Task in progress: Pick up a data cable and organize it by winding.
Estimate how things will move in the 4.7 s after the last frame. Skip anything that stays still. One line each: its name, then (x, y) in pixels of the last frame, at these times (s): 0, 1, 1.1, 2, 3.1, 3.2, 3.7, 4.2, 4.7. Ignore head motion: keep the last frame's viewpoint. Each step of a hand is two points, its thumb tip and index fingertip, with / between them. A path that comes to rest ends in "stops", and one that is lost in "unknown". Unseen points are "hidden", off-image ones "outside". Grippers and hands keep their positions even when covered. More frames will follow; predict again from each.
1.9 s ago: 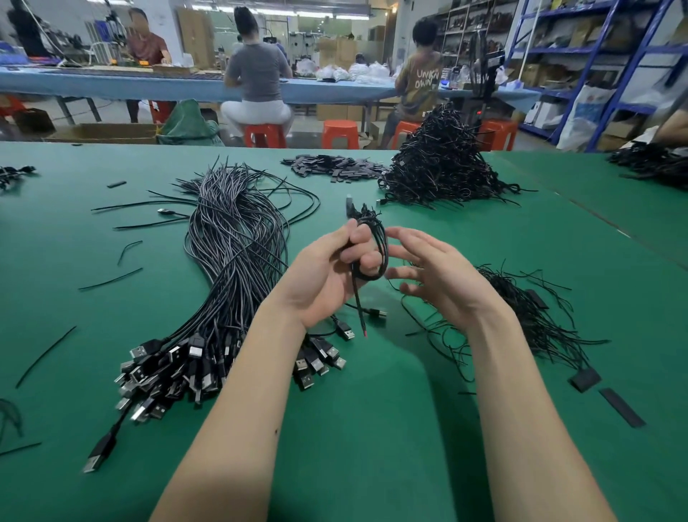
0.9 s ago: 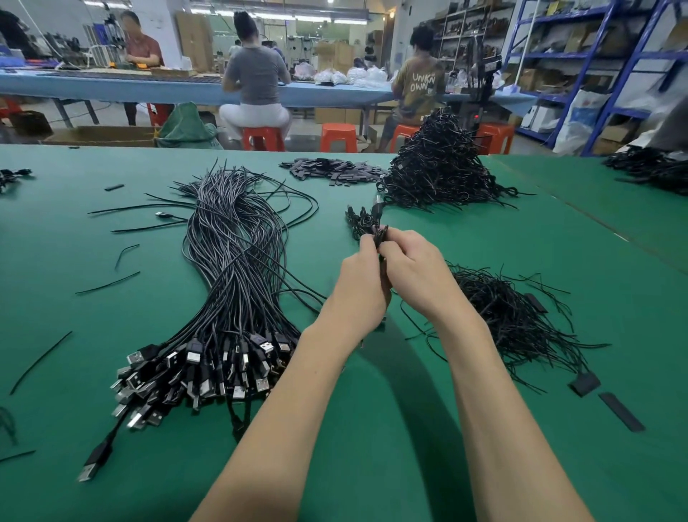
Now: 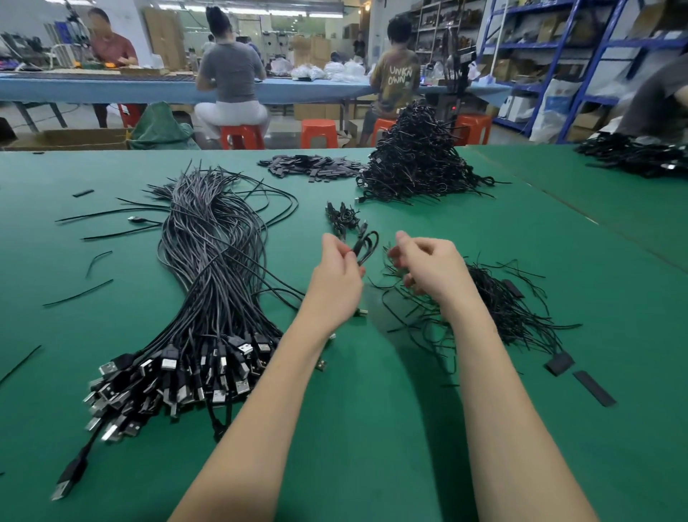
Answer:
black USB data cable: (362, 248) (344, 249) (343, 251) (380, 327) (350, 257) (348, 263) (346, 271) (324, 267) (320, 262)
black twist tie: (387, 254) (347, 248) (346, 250) (373, 306) (359, 249) (360, 254) (353, 263) (336, 258) (333, 256)
left hand: (350, 249)/(354, 256) (336, 251)/(334, 257) (336, 244)/(335, 258) (370, 321)/(356, 321) (359, 256)/(353, 251) (360, 264)/(354, 256) (350, 264)/(337, 263) (333, 252)/(319, 252) (333, 252)/(318, 248)
right hand: (395, 235)/(389, 256) (352, 254)/(348, 256) (351, 257)/(346, 261) (373, 307)/(382, 281) (362, 250)/(363, 252) (364, 255)/(363, 259) (353, 267)/(356, 272) (343, 270)/(340, 249) (334, 266)/(334, 262)

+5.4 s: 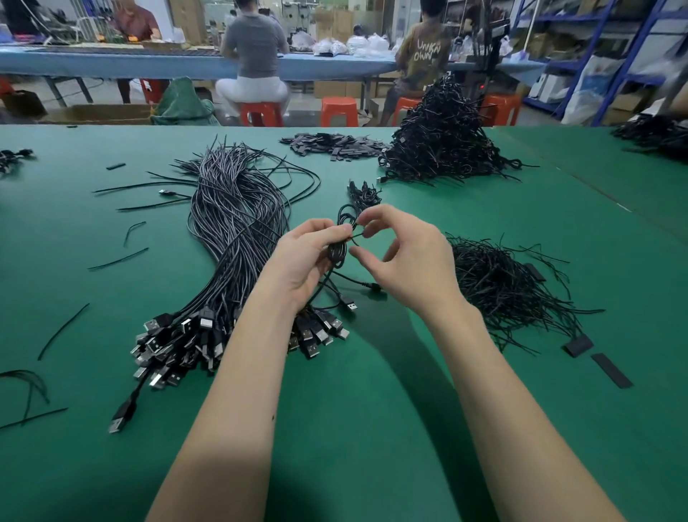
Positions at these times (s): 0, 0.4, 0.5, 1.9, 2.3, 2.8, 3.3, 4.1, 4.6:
black USB data cable: (341, 239) (353, 240) (347, 240) (368, 198) (364, 200) (364, 200) (364, 200) (364, 200) hidden
black USB data cable: (350, 280) (350, 280) (350, 280) (351, 279) (353, 281) (372, 274) (370, 250) (372, 283) (364, 248)
left hand: (352, 229)/(338, 227) (362, 230)/(351, 228) (358, 230)/(345, 229) (371, 204)/(364, 200) (356, 229)/(356, 228) (364, 266)/(375, 266) (371, 253)/(371, 275) (341, 200)/(333, 228) (343, 208)/(384, 213)
right hand: (351, 247)/(359, 225) (360, 242)/(359, 246) (360, 243)/(360, 240) (386, 249)/(369, 274) (382, 252)/(371, 273) (375, 276)/(372, 284) (401, 216)/(389, 234) (384, 288)/(381, 288) (367, 266)/(364, 252)

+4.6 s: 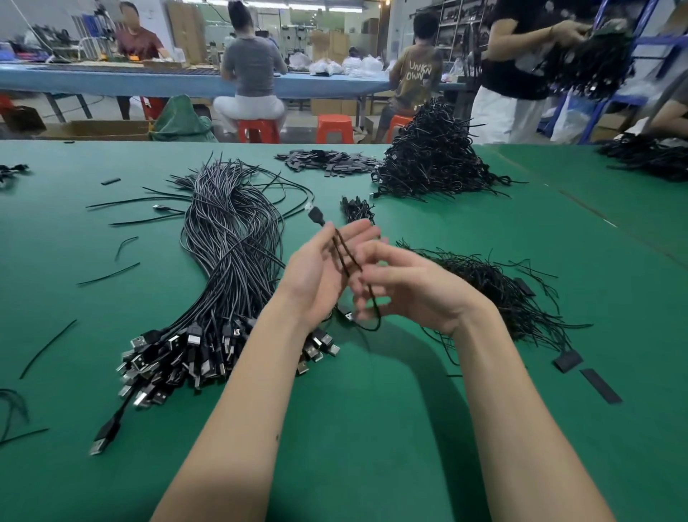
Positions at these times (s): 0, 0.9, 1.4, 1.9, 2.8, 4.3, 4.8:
black USB data cable: (353, 264) (351, 239) (340, 269) (342, 256) (367, 259) (373, 252) (370, 250)
black twist tie: hidden hidden hidden hidden hidden (422, 326) (395, 225)
left hand: (333, 224)/(373, 229) (342, 232)/(363, 250) (354, 238)/(386, 264) (326, 225)/(367, 226) (357, 233)/(363, 256) (360, 254)/(358, 258) (357, 254)/(354, 258)
right hand: (356, 281)/(353, 268) (370, 239)/(378, 234) (381, 280)/(393, 282) (359, 297)/(353, 294) (374, 249)/(373, 244) (418, 336)/(440, 327) (400, 241)/(400, 232)

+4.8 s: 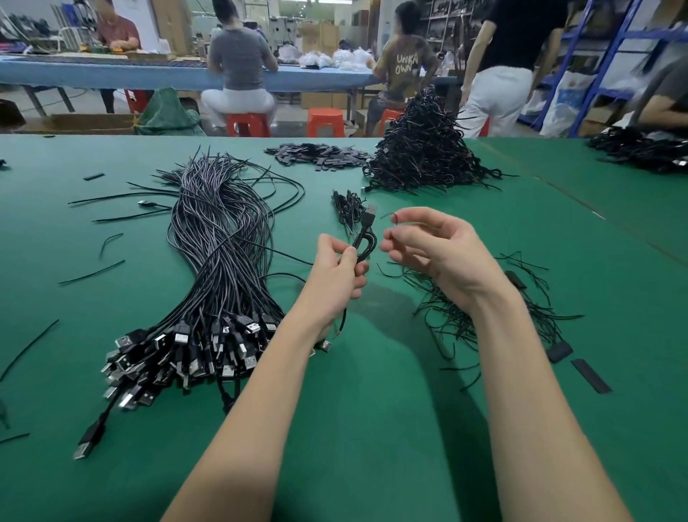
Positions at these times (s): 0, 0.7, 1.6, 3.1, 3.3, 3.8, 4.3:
black USB data cable: (362, 244) (357, 240) (342, 237) (351, 250) (356, 249) (369, 231) (337, 240)
black twist tie: (387, 219) (359, 245) (348, 250) (362, 242) (369, 242) (377, 239) (347, 238)
left hand: (349, 248)/(346, 253) (347, 236)/(343, 250) (331, 232)/(328, 246) (359, 248)/(358, 245) (370, 250)/(367, 246) (367, 236)/(350, 227) (346, 231)/(331, 236)
right hand: (392, 235)/(392, 225) (361, 250)/(363, 251) (363, 249)/(372, 238) (363, 241)/(367, 245) (373, 241)/(374, 248) (371, 241)/(361, 236) (351, 242)/(353, 239)

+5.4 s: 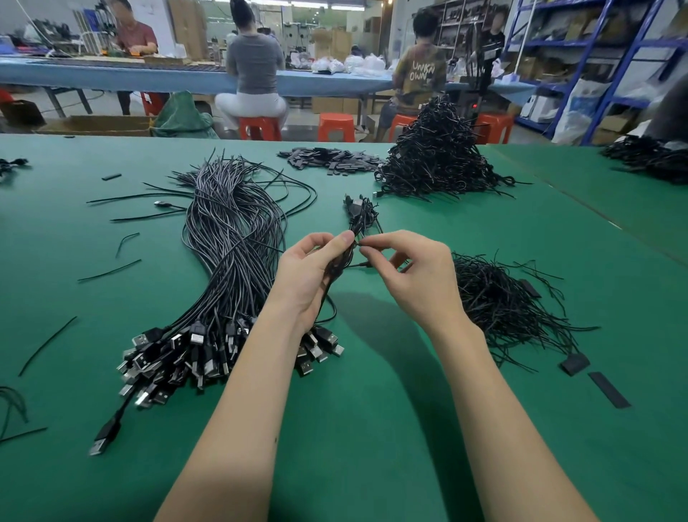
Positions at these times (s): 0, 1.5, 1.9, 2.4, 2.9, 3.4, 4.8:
black USB data cable: (344, 253) (336, 252) (335, 253) (337, 256) (355, 255) (346, 243) (353, 214)
black USB data cable: (355, 265) (355, 265) (355, 265) (355, 265) (355, 265) (355, 265) (367, 242)
left hand: (352, 236)/(338, 242) (343, 236)/(330, 241) (341, 234)/(328, 239) (343, 236)/(329, 241) (355, 243)/(342, 253) (345, 247)/(335, 246) (363, 246)/(362, 246)
right hand: (364, 248)/(360, 245) (353, 252)/(355, 246) (359, 248)/(360, 247) (360, 248)/(360, 249) (365, 266)/(364, 265) (383, 254)/(369, 265) (411, 253)/(394, 257)

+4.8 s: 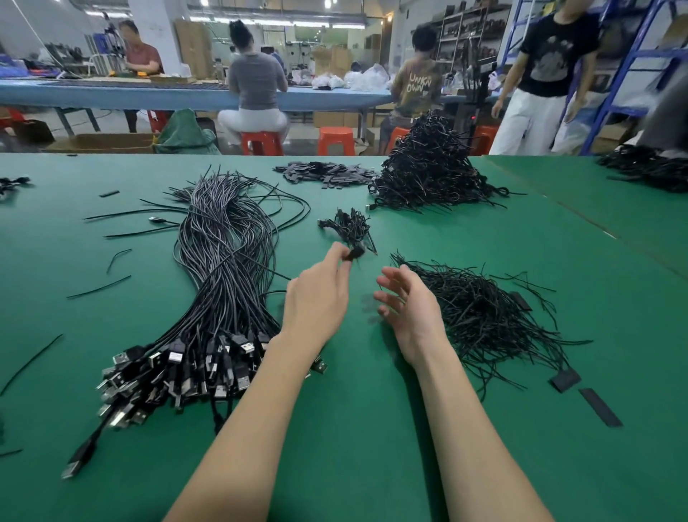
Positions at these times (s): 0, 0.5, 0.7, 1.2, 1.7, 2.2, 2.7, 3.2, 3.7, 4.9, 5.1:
black USB data cable: (349, 256) (343, 294) (343, 301) (364, 292) (336, 276) (334, 292) (378, 271) (330, 261) (338, 294) (332, 271) (336, 271)
left hand: (347, 260)/(347, 261) (320, 212)/(339, 230) (300, 217)/(315, 226) (352, 235)/(348, 270) (315, 230)/(359, 233) (339, 241)/(372, 267) (351, 246)/(376, 267) (317, 221)/(360, 229) (350, 260)/(377, 291) (325, 241)/(356, 255) (327, 235)/(359, 247)
right hand: (397, 267)/(380, 271) (344, 258)/(324, 281) (338, 297)/(327, 313) (371, 291)/(377, 289) (343, 315)/(353, 308) (378, 288)/(380, 289) (369, 258)/(368, 253) (345, 315)/(356, 329) (373, 287)/(377, 277) (357, 275)/(354, 269) (348, 308)/(339, 309)

